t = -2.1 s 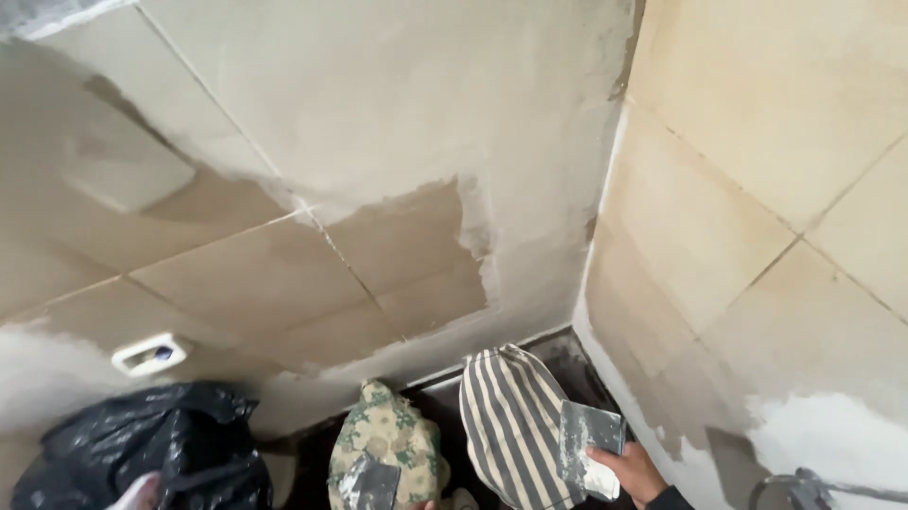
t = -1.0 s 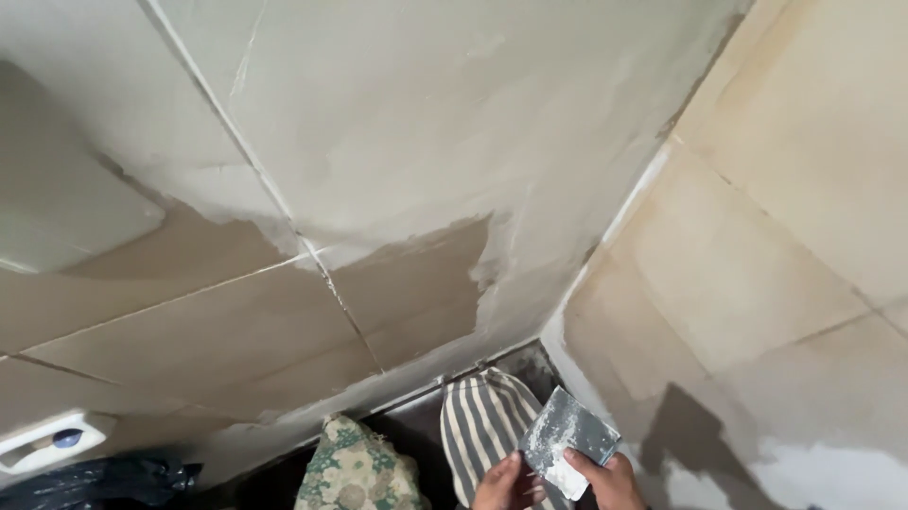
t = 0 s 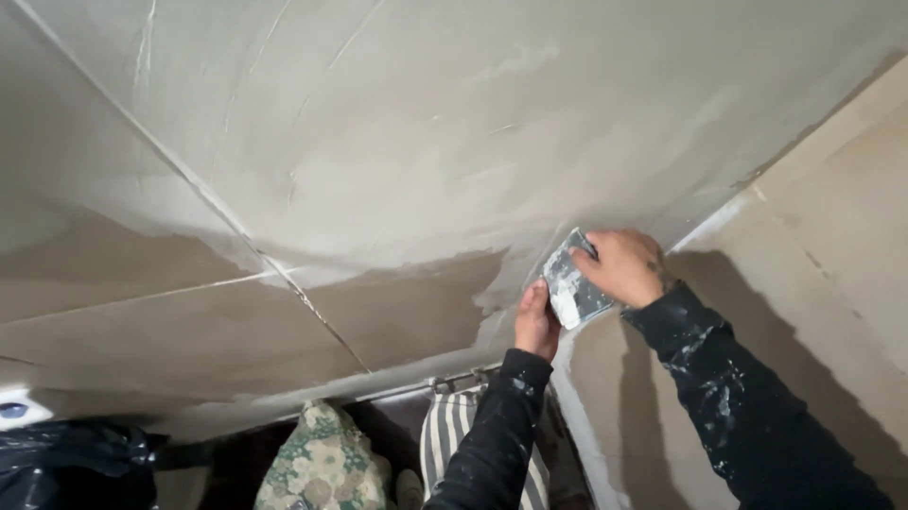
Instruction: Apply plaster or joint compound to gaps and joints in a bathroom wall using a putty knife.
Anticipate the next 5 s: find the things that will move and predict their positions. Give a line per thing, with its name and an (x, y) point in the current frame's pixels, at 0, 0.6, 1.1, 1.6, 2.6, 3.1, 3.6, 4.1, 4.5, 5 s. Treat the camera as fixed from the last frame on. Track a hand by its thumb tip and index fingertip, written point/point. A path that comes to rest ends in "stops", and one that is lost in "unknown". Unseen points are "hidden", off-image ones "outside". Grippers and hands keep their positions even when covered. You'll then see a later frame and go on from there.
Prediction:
plaster-smeared metal putty knife: (576, 280) (580, 269) (592, 267) (595, 268) (582, 296) (578, 312) (574, 340) (558, 303) (578, 279) (570, 278)
left hand: (540, 283)/(552, 279) (549, 273)/(558, 271) (557, 269)/(566, 266) (568, 261)/(576, 262) (555, 284)/(566, 279) (555, 297)/(565, 293) (556, 324)/(566, 316) (537, 292)/(548, 283) (551, 269)/(564, 261) (537, 269)/(549, 264)
right hand: (573, 250)/(593, 255) (569, 236)/(584, 240) (581, 234)/(597, 236) (582, 231)/(604, 233) (568, 259)/(587, 268) (566, 279)/(581, 286) (565, 308)/(574, 313) (543, 271)/(554, 275) (559, 239)/(575, 242) (555, 235)/(568, 242)

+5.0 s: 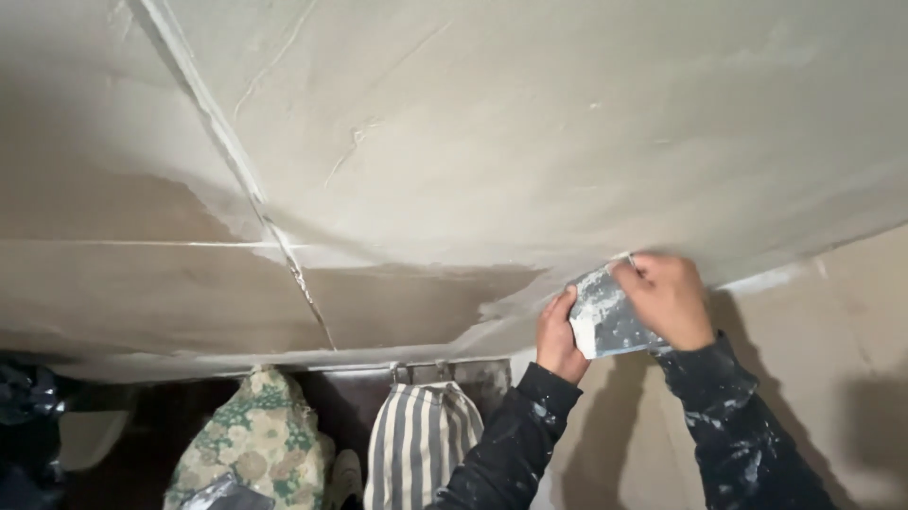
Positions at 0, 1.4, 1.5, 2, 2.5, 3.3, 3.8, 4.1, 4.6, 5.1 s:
plaster-smeared metal putty knife: (609, 310) (604, 310) (609, 312) (590, 328) (575, 352) (588, 343) (590, 336) (599, 341) (513, 420) (490, 509)
left hand: (569, 288)/(583, 285) (570, 287)/(582, 283) (575, 288)/(586, 287) (555, 299)/(567, 297) (564, 336)/(567, 328) (558, 318)/(572, 314) (555, 320)/(569, 313) (569, 317)/(585, 318) (495, 390)/(510, 384) (470, 488)/(469, 494)
right hand: (613, 263)/(622, 274) (604, 267)/(621, 282) (610, 265)/(621, 278) (588, 288)/(598, 296) (578, 306)/(592, 319) (588, 300)/(603, 312) (590, 298)/(605, 308) (605, 301)/(620, 314) (516, 384)/(527, 390) (512, 499)/(507, 481)

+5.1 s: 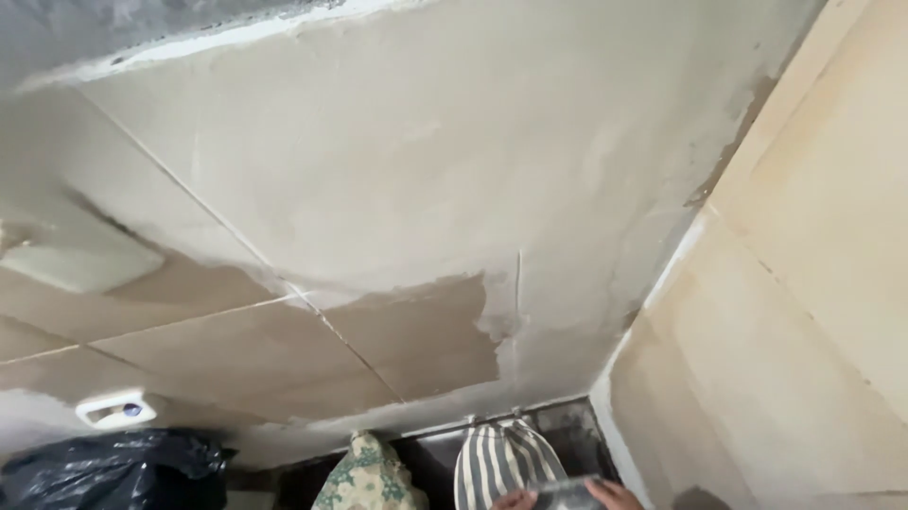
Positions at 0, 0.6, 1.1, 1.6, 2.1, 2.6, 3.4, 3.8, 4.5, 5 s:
plaster-smeared metal putty knife: (565, 497) (423, 388) (299, 326) (340, 321) (384, 317) (438, 310) (519, 296) (557, 290) (609, 271) (644, 274)
left hand: (535, 474)/(538, 482) (384, 380)/(388, 380) (256, 313)/(270, 316) (300, 305)/(310, 312) (342, 298)/(350, 308) (397, 291)/(404, 303) (476, 278)/(484, 290) (514, 270)/(522, 283) (568, 247)/(564, 269) (603, 252)/(612, 261)
right hand: (588, 487)/(583, 474) (441, 359)/(429, 364) (315, 294)/(309, 303) (359, 284)/(351, 294) (409, 281)/(400, 290) (466, 276)/(454, 283) (543, 261)/(533, 268) (579, 254)/(570, 261) (630, 242)/(620, 245) (664, 244)/(656, 245)

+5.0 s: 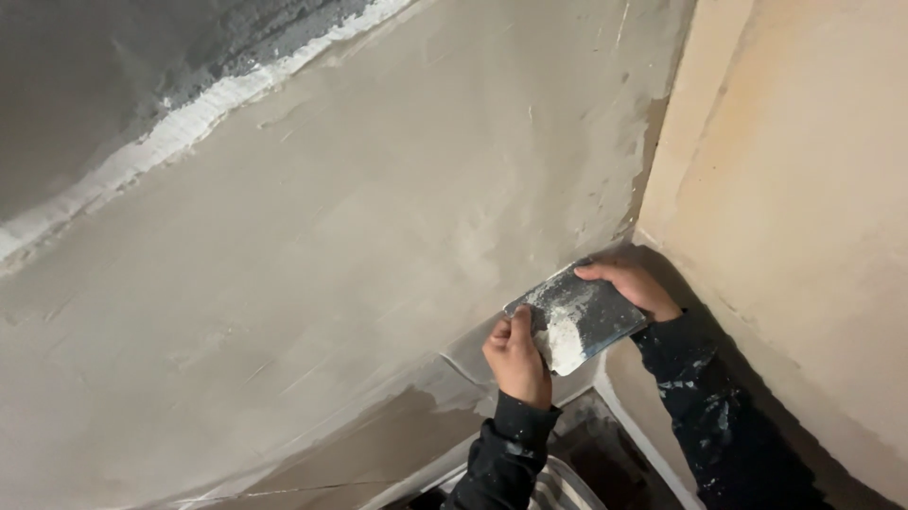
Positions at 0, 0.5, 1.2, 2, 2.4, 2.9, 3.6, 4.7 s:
plaster-smeared metal putty knife: (576, 316) (600, 290) (533, 340) (408, 427) (376, 457) (321, 485) outside outside
left hand: (522, 311)/(535, 321) (544, 292)/(556, 307) (472, 339)/(489, 357) (353, 424)/(368, 427) (319, 453)/(334, 468) (269, 478)/(284, 478) outside (246, 507)/(262, 509)
right hand: (586, 267)/(578, 269) (605, 246)/(595, 252) (535, 294)/(526, 301) (411, 379)/(407, 391) (383, 407)/(379, 420) (317, 440)/(318, 452) outside (296, 471)/(294, 484)

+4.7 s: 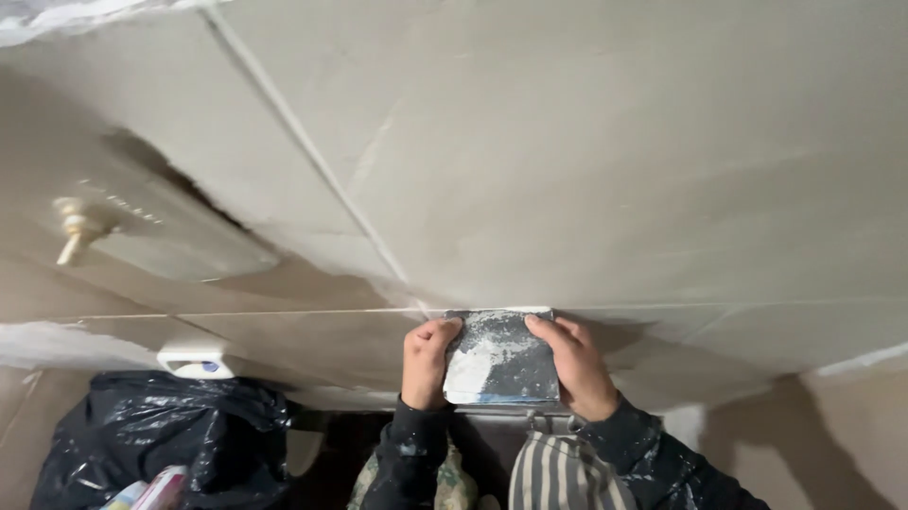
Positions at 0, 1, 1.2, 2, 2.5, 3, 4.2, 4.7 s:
plaster-smeared metal putty knife: (501, 356) (690, 345) (638, 346) (503, 354) (686, 346) (698, 454) (717, 494) (670, 488)
left hand: (454, 323)/(463, 333) (632, 312)/(627, 341) (583, 313)/(584, 337) (459, 322)/(465, 335) (630, 311)/(639, 318) (659, 422)/(664, 433) (676, 466)/(678, 452) outside/(646, 442)
right hand: (536, 319)/(522, 329) (723, 305)/(702, 311) (671, 304)/(650, 311) (541, 314)/(529, 326) (728, 311)/(708, 310) (733, 438)/(712, 431) (774, 507)/(742, 462) (690, 497)/(673, 466)

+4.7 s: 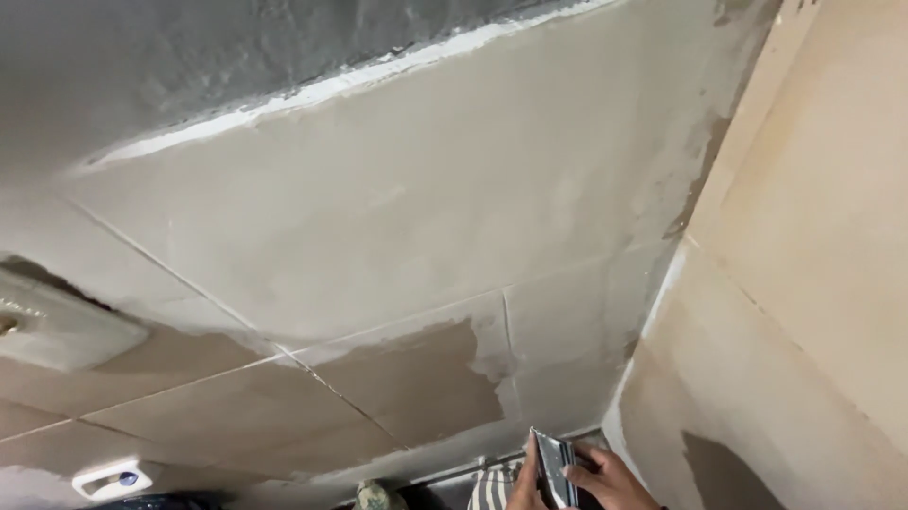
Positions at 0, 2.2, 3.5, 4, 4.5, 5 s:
plaster-smeared metal putty knife: (555, 466) (541, 447) (577, 408) (543, 402) (530, 310) (522, 298)
left hand: (579, 508)/(531, 431) (560, 482)/(522, 426) (577, 453)/(553, 408) (556, 433)/(530, 393) (528, 342)/(514, 305) (519, 331)/(509, 292)
right hand: (567, 468)/(557, 445) (567, 486)/(550, 439) (607, 424)/(588, 415) unknown

